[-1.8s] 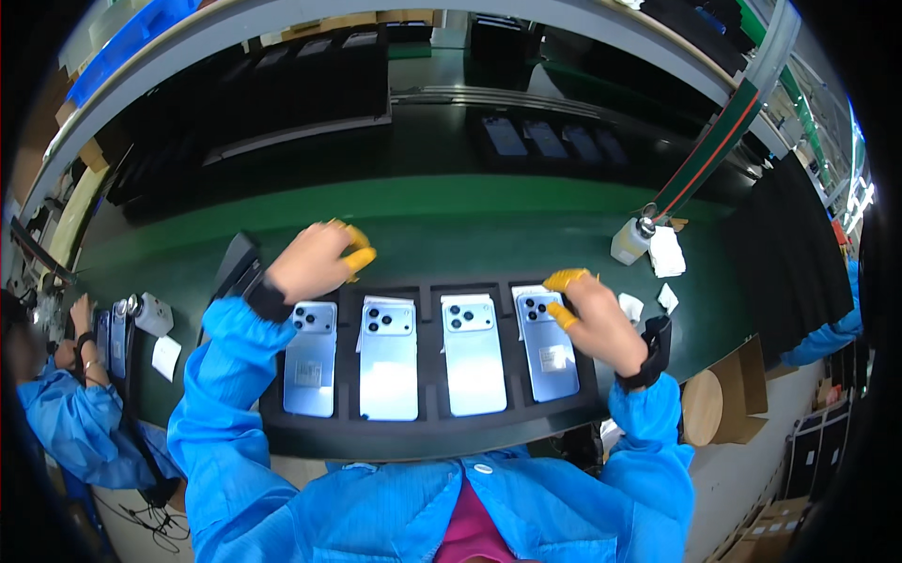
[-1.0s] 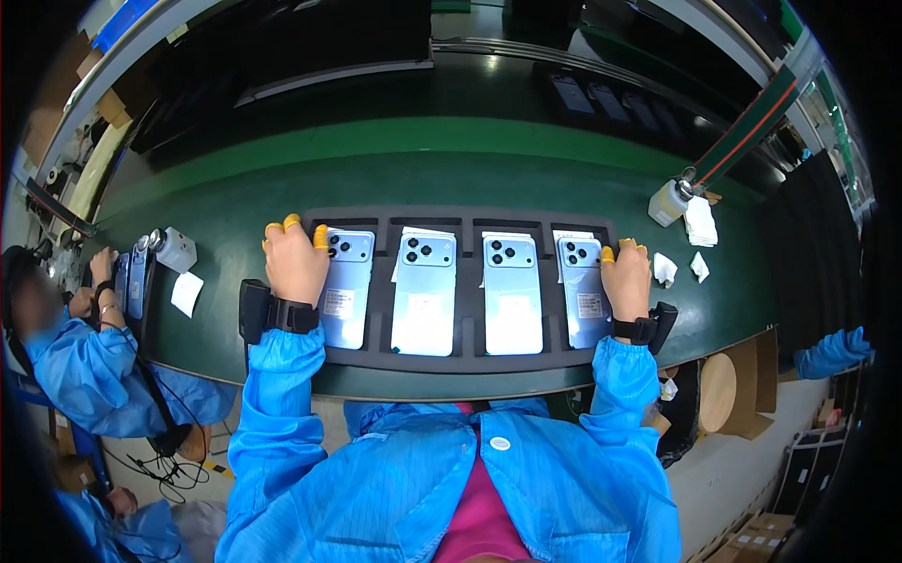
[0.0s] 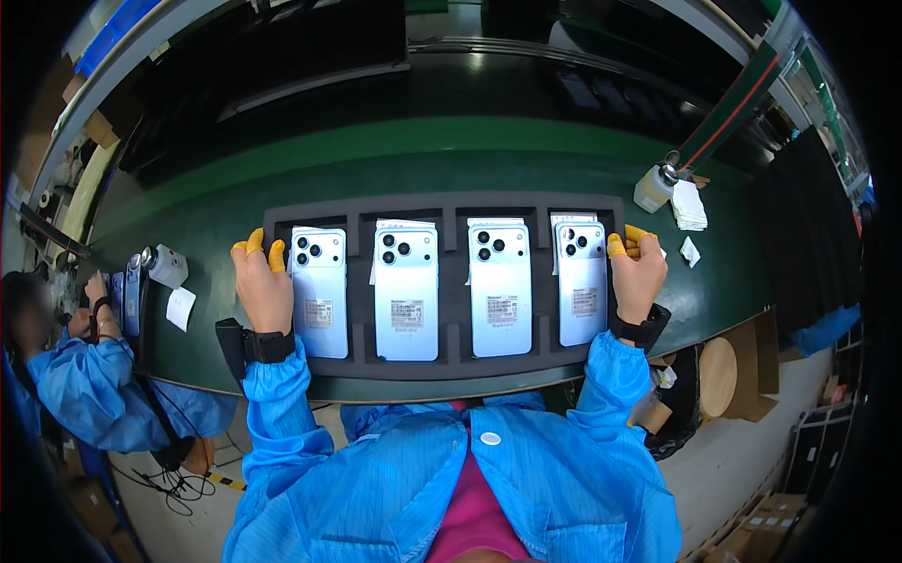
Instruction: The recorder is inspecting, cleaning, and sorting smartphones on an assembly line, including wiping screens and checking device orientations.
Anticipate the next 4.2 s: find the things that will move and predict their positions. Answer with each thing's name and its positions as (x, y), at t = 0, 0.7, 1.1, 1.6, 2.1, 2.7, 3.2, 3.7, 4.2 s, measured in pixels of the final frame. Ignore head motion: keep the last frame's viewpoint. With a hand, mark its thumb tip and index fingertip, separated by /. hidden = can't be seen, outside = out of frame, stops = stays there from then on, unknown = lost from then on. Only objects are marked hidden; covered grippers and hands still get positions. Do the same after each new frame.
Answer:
light blue smartphone: (320, 293) (320, 293) (332, 305) (328, 305) (325, 245) (329, 232) stops
light blue smartphone: (406, 293) (406, 293) (406, 293) (406, 293) (406, 293) (412, 296) (408, 257) (390, 223) (401, 221)
light blue smartphone: (500, 290) (500, 290) (500, 290) (500, 290) (497, 295) (490, 284) (490, 229) stops
light blue smartphone: (581, 284) (581, 284) (569, 292) (560, 230) stops
left hand: (269, 261)/(262, 252) (318, 236)/(306, 214) (358, 254)/(350, 232) (357, 248)/(344, 227) (378, 194)/(364, 174) (429, 243)/(426, 233) (426, 204)/(402, 185) (472, 202)/(446, 166) (484, 213)/(482, 183)
right hand: (616, 243)/(626, 231) (595, 225)/(604, 207) (547, 250)/(559, 232) (542, 187)/(557, 165) (460, 251)/(475, 242) (466, 243)/(462, 210) (504, 163)/(520, 138) (567, 292)/(574, 286) (540, 280)/(539, 267)

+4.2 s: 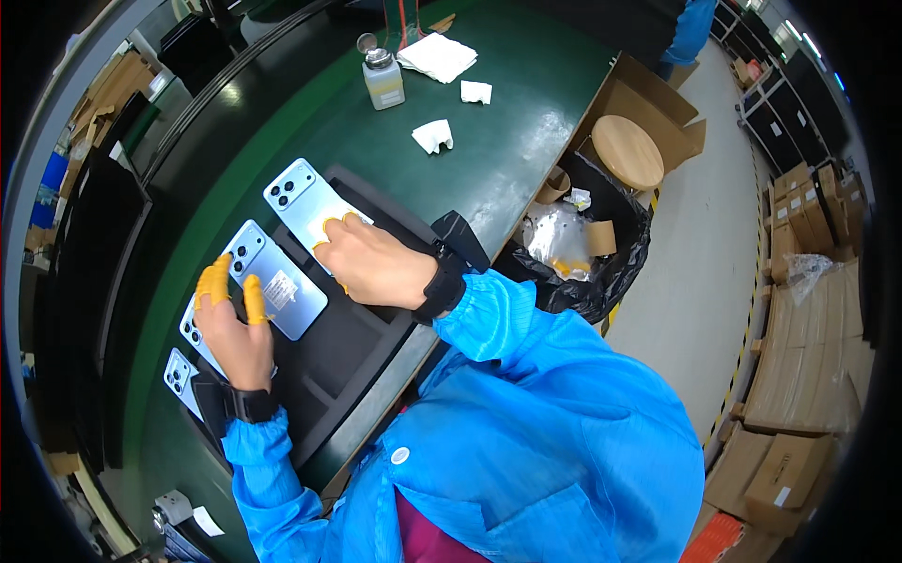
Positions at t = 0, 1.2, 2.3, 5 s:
clear plastic protective films: hidden hidden (227, 305) (209, 358)
left hand: (246, 281)/(224, 262) (362, 420)/(342, 379) (358, 438)/(338, 401) (320, 471)/(303, 455)
right hand: (350, 266)/(337, 259) (310, 336)/(287, 318) (251, 382)/(239, 363) (240, 435)/(225, 417)

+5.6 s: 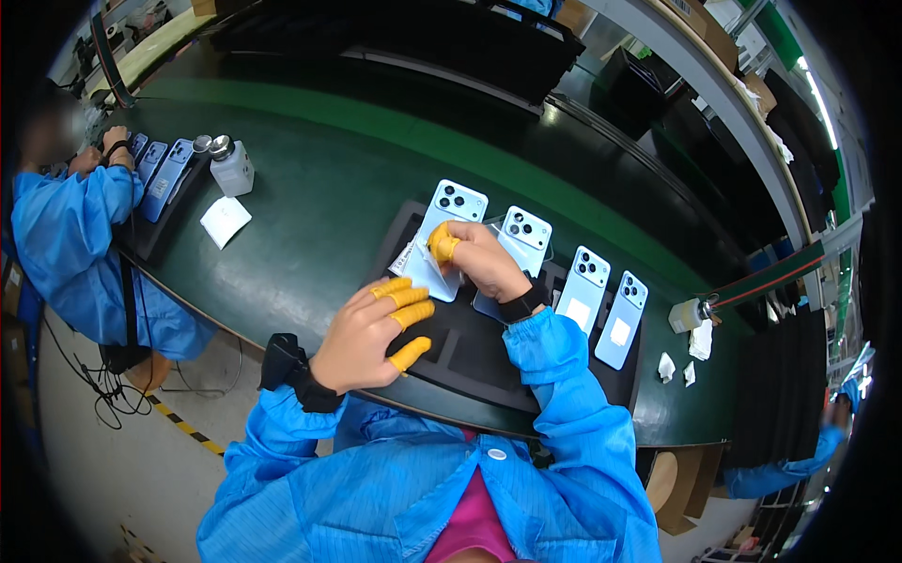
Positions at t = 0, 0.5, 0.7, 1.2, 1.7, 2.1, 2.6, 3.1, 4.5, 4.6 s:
black foam tray: (496, 324) (496, 324) (496, 324) (496, 324) (496, 324) (496, 324) (505, 355) (493, 358) stops
clear plastic protective films: (486, 242) (698, 265) (756, 435) hidden hidden hidden hidden hidden hidden hidden
crumpled white wipe: (665, 367) (665, 367) (665, 367) (665, 367) (665, 367) (665, 367) (665, 367) (666, 365) (695, 306) (656, 303)
left hand: (426, 346)/(430, 308) (419, 314)/(413, 260) (391, 300)/(388, 254) (381, 292)/(373, 257) (376, 302)/(378, 268) (376, 291)/(366, 257) (351, 299)/(353, 263) (404, 233)/(417, 191) (574, 327)/(601, 315) (573, 379)/(599, 360)
right hand: (430, 256)/(421, 260) (770, 317)/(762, 288) (765, 511)/(787, 464) (659, 475)/(653, 469) (612, 465)/(607, 462) (679, 422)/(686, 415) (622, 400)/(626, 404) (673, 371)/(672, 363) (692, 323)/(694, 314) (661, 320)/(662, 313)

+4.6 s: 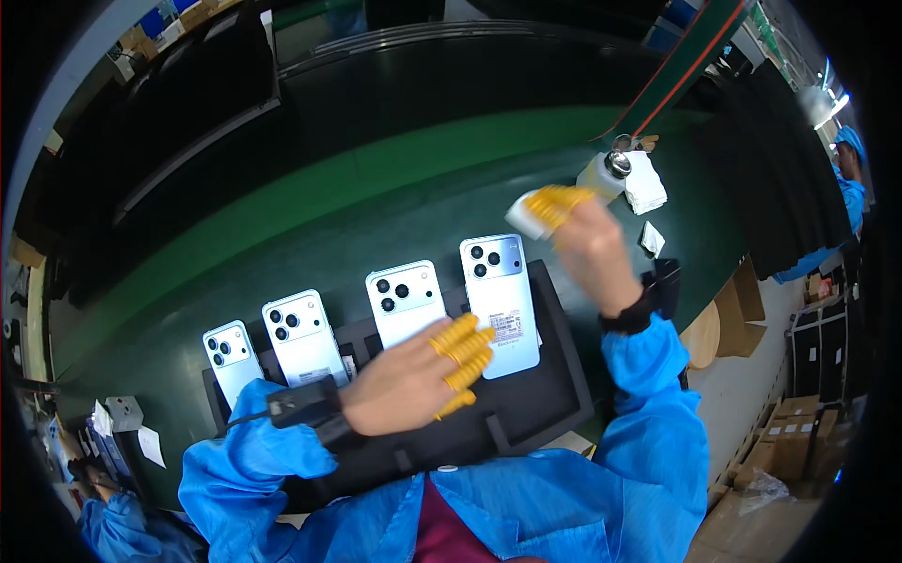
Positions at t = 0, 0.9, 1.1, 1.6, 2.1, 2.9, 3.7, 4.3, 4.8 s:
crumpled white wipe: (530, 215) (562, 262) (486, 246) (465, 261) (500, 249) (410, 295) (410, 267) (431, 318) (468, 298)
right hand: (556, 228)/(550, 219) (580, 279)/(569, 265) (522, 266)/(516, 259) (503, 287)/(495, 280) (533, 265)/(529, 263) (436, 304)/(421, 297) (442, 276)/(438, 274) (460, 334)/(449, 327) (492, 302)/(479, 302)

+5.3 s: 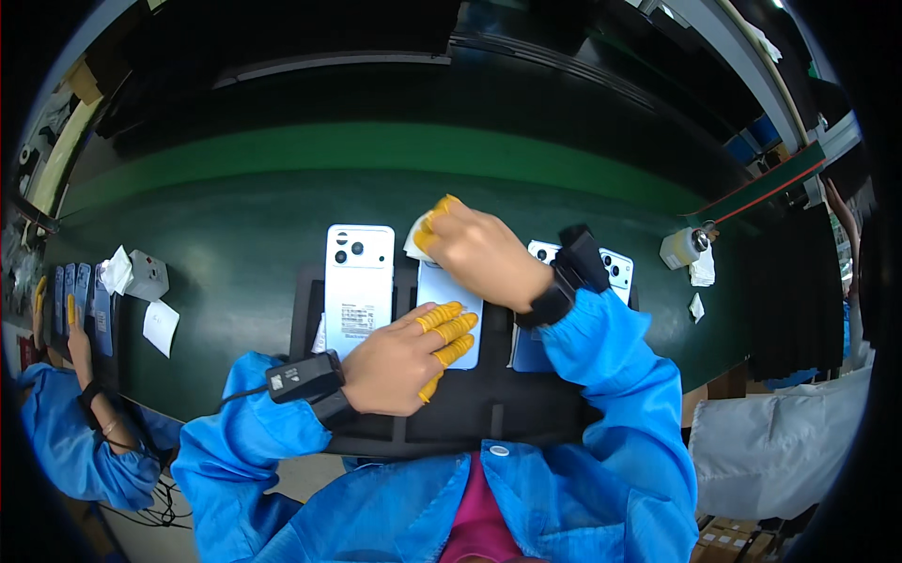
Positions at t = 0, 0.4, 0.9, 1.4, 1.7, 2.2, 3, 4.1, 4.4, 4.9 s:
crumpled white wipe: (420, 238) (424, 252) (465, 235) (384, 231) (402, 264) (422, 266) hidden (651, 294) stops
folded white wipe: hidden hidden hidden hidden hidden hidden (714, 268) (682, 249) (656, 299) (612, 266)
left hand: (425, 378)/(469, 336) (417, 389)/(461, 345) (422, 381)/(466, 342) (377, 377)/(391, 325) (374, 378)/(392, 329) (370, 376)/(387, 330) (344, 361)/(371, 326) (357, 326)/(391, 290) (512, 336)/(541, 309) (546, 382)/(567, 356)
right hand: (448, 252)/(437, 247) (449, 275)/(439, 268) (489, 254)/(483, 247) (411, 240)/(398, 235) (418, 275)/(398, 267) (437, 273)/(422, 266) (682, 293)/(679, 268) (707, 252)/(687, 234) (675, 303)/(659, 282) (620, 282)/(623, 264)

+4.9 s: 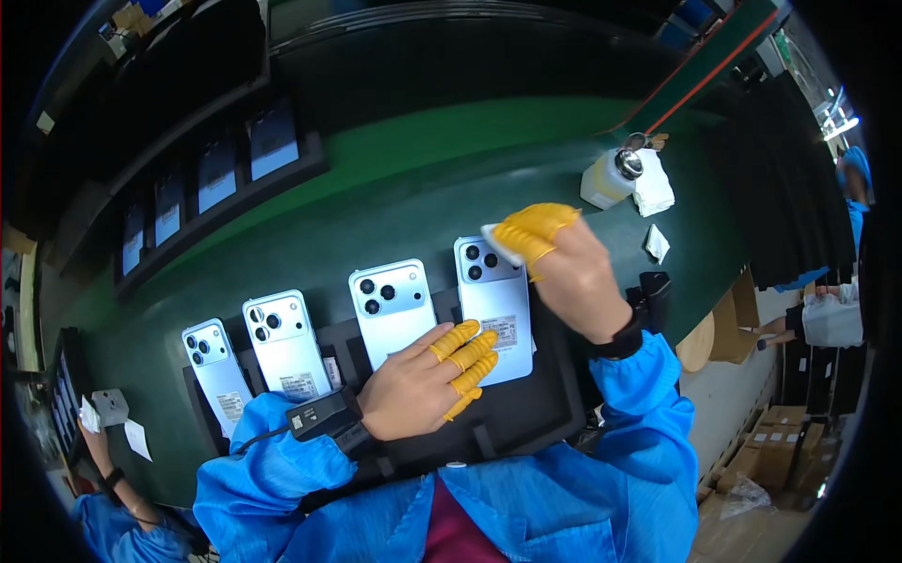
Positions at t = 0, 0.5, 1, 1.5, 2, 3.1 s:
folded white wipe: (502, 242) (462, 250) (468, 293) (468, 297) (473, 275) (522, 252)
left hand: (471, 393)/(488, 358) (468, 397)/(488, 367) (456, 408)/(475, 381) (456, 409)/(472, 382) (457, 399)/(473, 368) (464, 379)/(495, 348)
right hand: (522, 258)/(514, 237) (488, 296)/(468, 266) (490, 331)/(467, 299) (496, 330)/(477, 306) (497, 308)/(485, 284) (537, 274)/(526, 252)

